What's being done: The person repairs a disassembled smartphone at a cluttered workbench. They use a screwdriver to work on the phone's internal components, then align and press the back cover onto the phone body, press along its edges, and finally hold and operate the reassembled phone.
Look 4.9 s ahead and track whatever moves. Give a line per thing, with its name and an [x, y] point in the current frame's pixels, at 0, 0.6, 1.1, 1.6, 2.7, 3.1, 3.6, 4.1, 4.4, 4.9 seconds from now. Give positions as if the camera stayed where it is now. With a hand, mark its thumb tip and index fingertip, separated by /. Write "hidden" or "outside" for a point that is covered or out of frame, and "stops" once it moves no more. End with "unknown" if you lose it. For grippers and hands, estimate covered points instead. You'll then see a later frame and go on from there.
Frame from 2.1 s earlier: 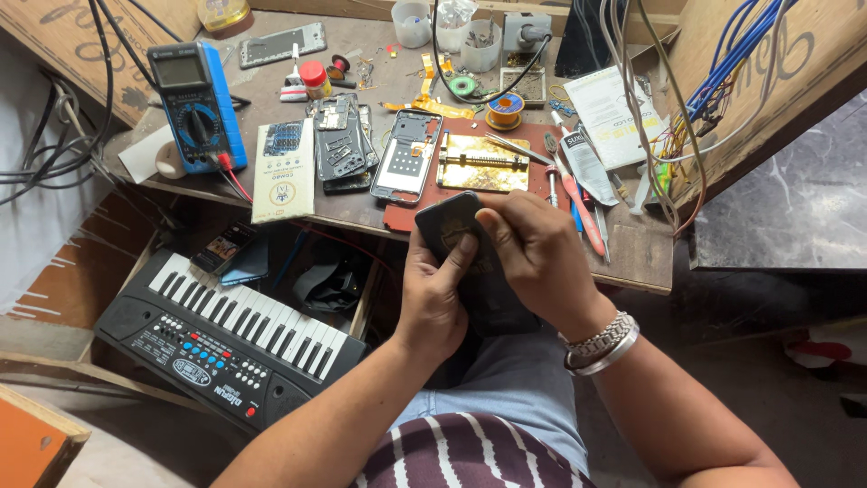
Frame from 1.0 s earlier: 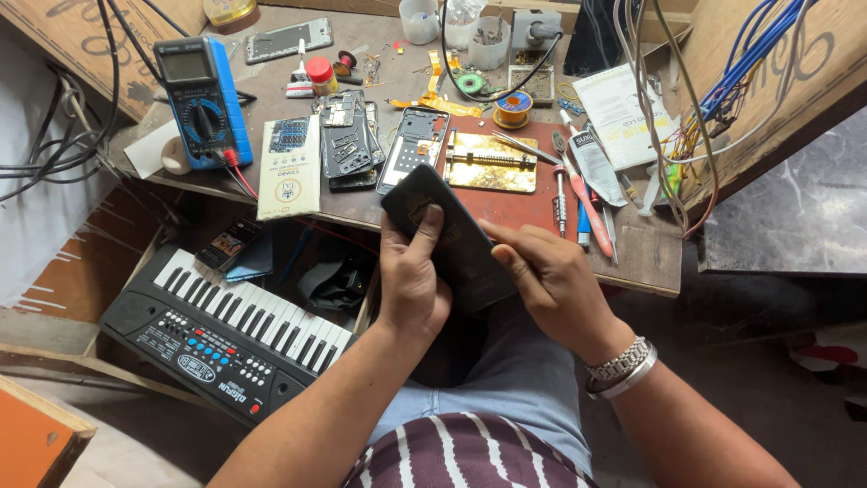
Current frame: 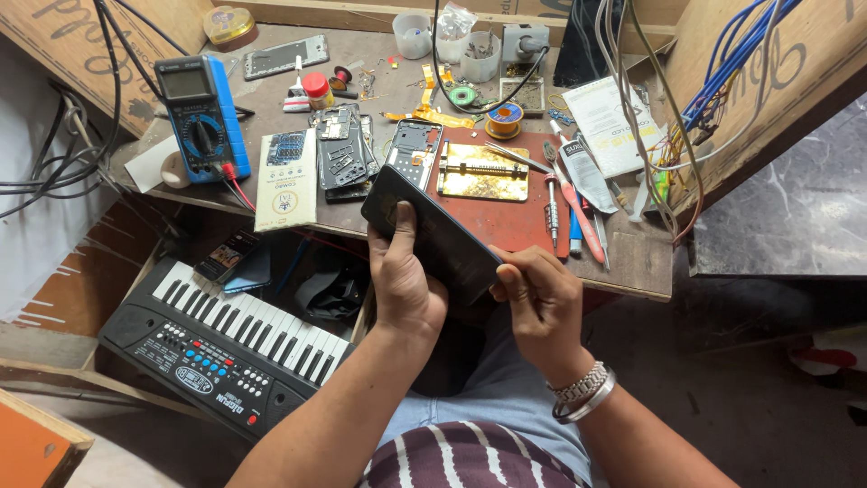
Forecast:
dark blue smartphone: [433, 236] [466, 248] [471, 292] [473, 298] [469, 291] [460, 300] [454, 295] [446, 282] [445, 268] [434, 260]
left hand: [403, 207]/[395, 191] [436, 263]/[415, 222] [471, 291]/[477, 266] [476, 297]/[483, 274] [469, 284]/[474, 257] [450, 264]/[449, 253] [445, 264]/[443, 254] [424, 249]/[422, 241] [429, 233]/[427, 223] [409, 227]/[405, 214]
right hand: [501, 265]/[491, 249] [531, 218]/[520, 200] [520, 241]/[489, 251] [518, 275]/[510, 278] [545, 239]/[510, 239] [482, 280]/[476, 258] [474, 265]/[471, 256] [476, 269]/[460, 251] [479, 256]/[467, 238] [474, 260]/[463, 246]

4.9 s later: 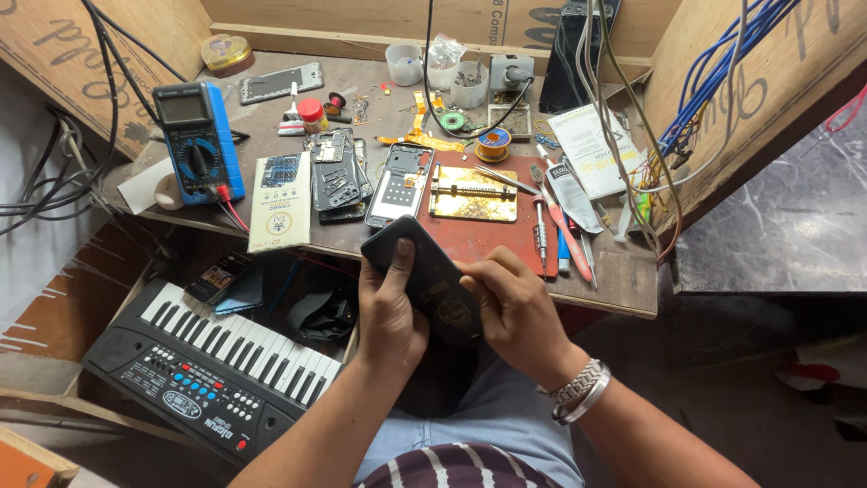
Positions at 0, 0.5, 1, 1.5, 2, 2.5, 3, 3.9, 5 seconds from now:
dark blue smartphone: [427, 279] [414, 269] [419, 260] [449, 271] [481, 294] [491, 305] [463, 308] [474, 273] [486, 244]
left hand: [403, 247]/[398, 234] [379, 237]/[375, 226] [368, 226]/[382, 208] [404, 277]/[386, 244] [476, 308]/[482, 293] [479, 322]/[484, 299] [457, 324]/[461, 311] [454, 291]/[455, 275] [466, 257]/[473, 238]
right hand: [467, 280]/[456, 265] [476, 288]/[464, 282] [493, 279]/[474, 278] [503, 275]/[502, 254] [501, 278]/[485, 254] [512, 274]/[495, 266] [486, 302]/[477, 282] [534, 239]/[540, 218] [526, 221]/[528, 203]

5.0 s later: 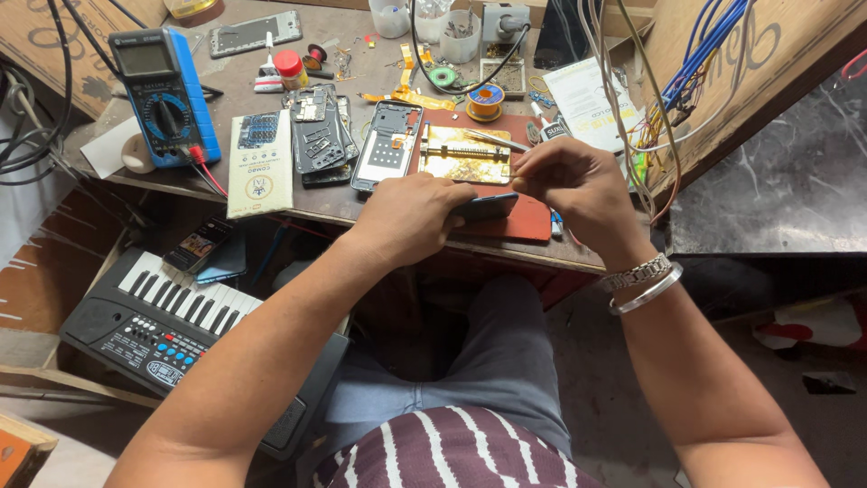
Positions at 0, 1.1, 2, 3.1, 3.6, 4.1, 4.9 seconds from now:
dark blue smartphone: [477, 209] [480, 207] [474, 214] [485, 234] [485, 245] [478, 242] [482, 238]
left hand: [457, 222]/[464, 202] [458, 223]/[477, 193] [451, 222]/[466, 199] [487, 255]/[488, 223] [479, 240]/[489, 215] [478, 249]/[470, 230] [440, 249]/[432, 244]
right hand: [518, 184]/[521, 165] [509, 195]/[477, 173] [485, 217]/[490, 203] [498, 220]/[494, 191] [514, 220]/[509, 191] [492, 252]/[496, 208] [506, 257]/[505, 251]

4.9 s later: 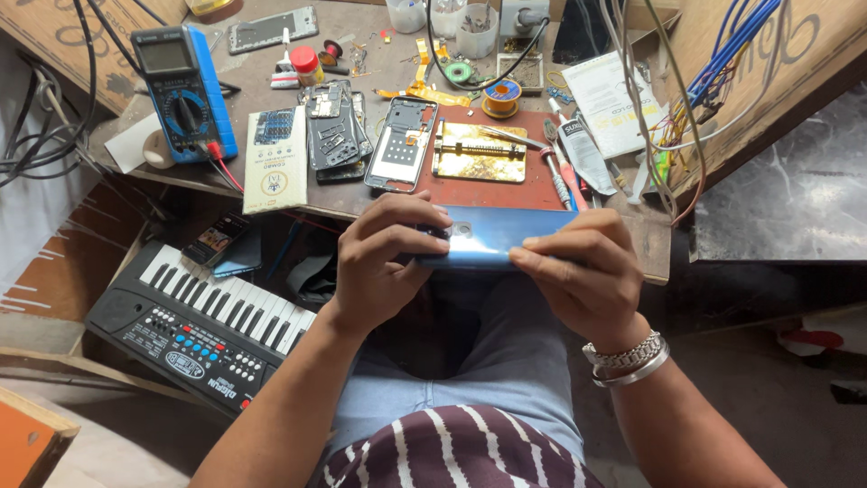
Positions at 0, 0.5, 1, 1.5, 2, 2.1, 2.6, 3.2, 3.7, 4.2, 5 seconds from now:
dark blue smartphone: [493, 239] [486, 257] [436, 281] [459, 304] [459, 310] [458, 311] [459, 303] [472, 279] [467, 281] [474, 291] [444, 275]
left hand: [450, 249]/[442, 244] [466, 281]/[435, 208] [451, 292]/[401, 195] [446, 291]/[489, 234] [447, 297]/[487, 265] [450, 297]/[486, 261] [444, 277]/[487, 266] [469, 255]/[480, 220] [475, 265]/[477, 224] [476, 281]/[482, 231] [443, 273]/[419, 208]
right hand: [517, 258]/[516, 252] [508, 278]/[517, 275] [454, 330]/[454, 295] [470, 271]/[477, 209] [463, 260]/[467, 219] [464, 259]/[468, 221] [470, 262]/[473, 218] [484, 231]/[491, 199] [482, 255]/[490, 208] [469, 258]/[494, 219] [442, 355]/[452, 287]

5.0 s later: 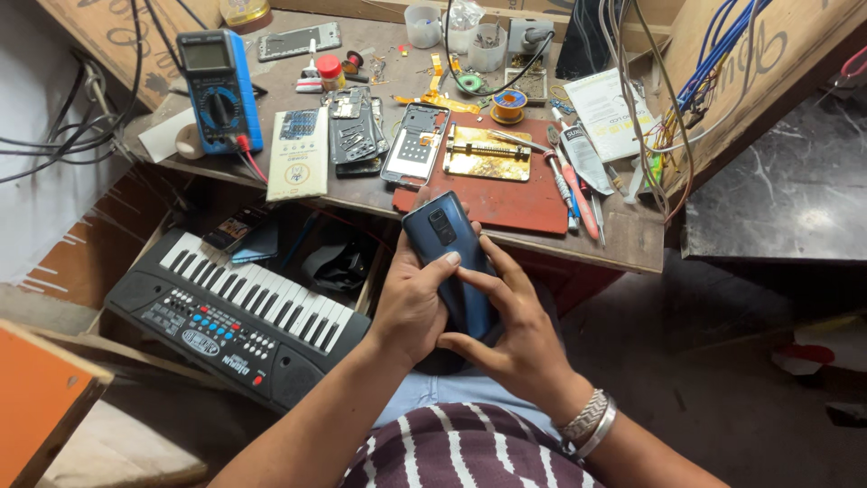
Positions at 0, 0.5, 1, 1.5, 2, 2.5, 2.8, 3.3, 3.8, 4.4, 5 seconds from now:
dark blue smartphone: [452, 263] [466, 271] [481, 284] [508, 262] [514, 242] stops
left hand: [452, 261]/[431, 201] [444, 237]/[437, 188] [476, 249]/[472, 205] [511, 231]/[513, 193] [517, 212]/[521, 176] [509, 209]/[510, 176] [507, 209]/[510, 176] [507, 213]/[509, 181] [511, 212]/[512, 179] [511, 214]/[508, 186] [514, 214]/[510, 186]
right hand: [448, 338]/[460, 272] [505, 302]/[481, 271] [534, 269]/[461, 265] [556, 248]/[480, 249] [558, 237]/[492, 237] [553, 235]/[484, 233] [549, 238]/[486, 234] [548, 241]/[484, 236] [550, 241]/[487, 237] stops

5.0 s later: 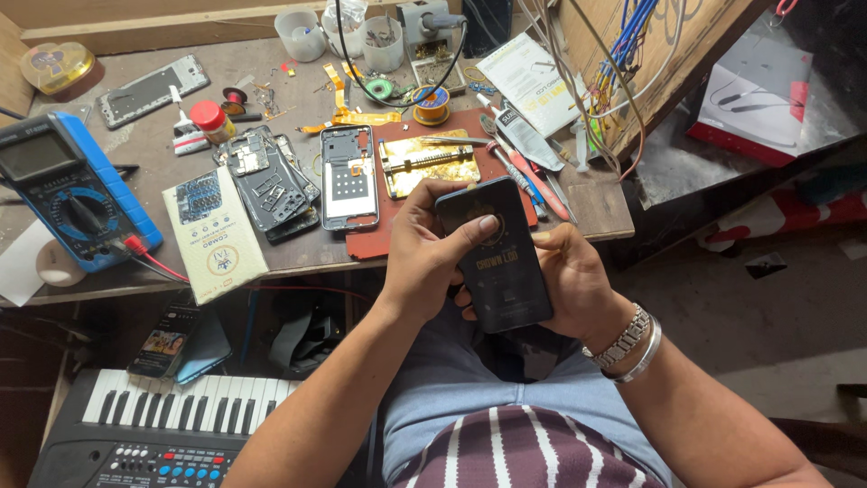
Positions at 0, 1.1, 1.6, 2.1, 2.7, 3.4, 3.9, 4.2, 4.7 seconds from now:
dark blue smartphone: [493, 255] [493, 255] [494, 254] [493, 257] [493, 256] [495, 255] [479, 234] [494, 230] [610, 262]
left hand: [489, 222]/[471, 192] [489, 224]/[471, 194] [490, 222]/[471, 194] [488, 224]/[471, 196] [489, 222]/[470, 194] [491, 222]/[472, 194] [471, 203]/[446, 174] [486, 200]/[466, 166] [623, 277]/[627, 258]
right hand: [537, 233]/[467, 256] [538, 233]/[467, 255] [538, 233]/[467, 255] [537, 235]/[467, 256] [537, 233]/[466, 252] [540, 233]/[467, 248] [532, 256]/[484, 240] [513, 275]/[508, 237] [615, 314]/[619, 274]

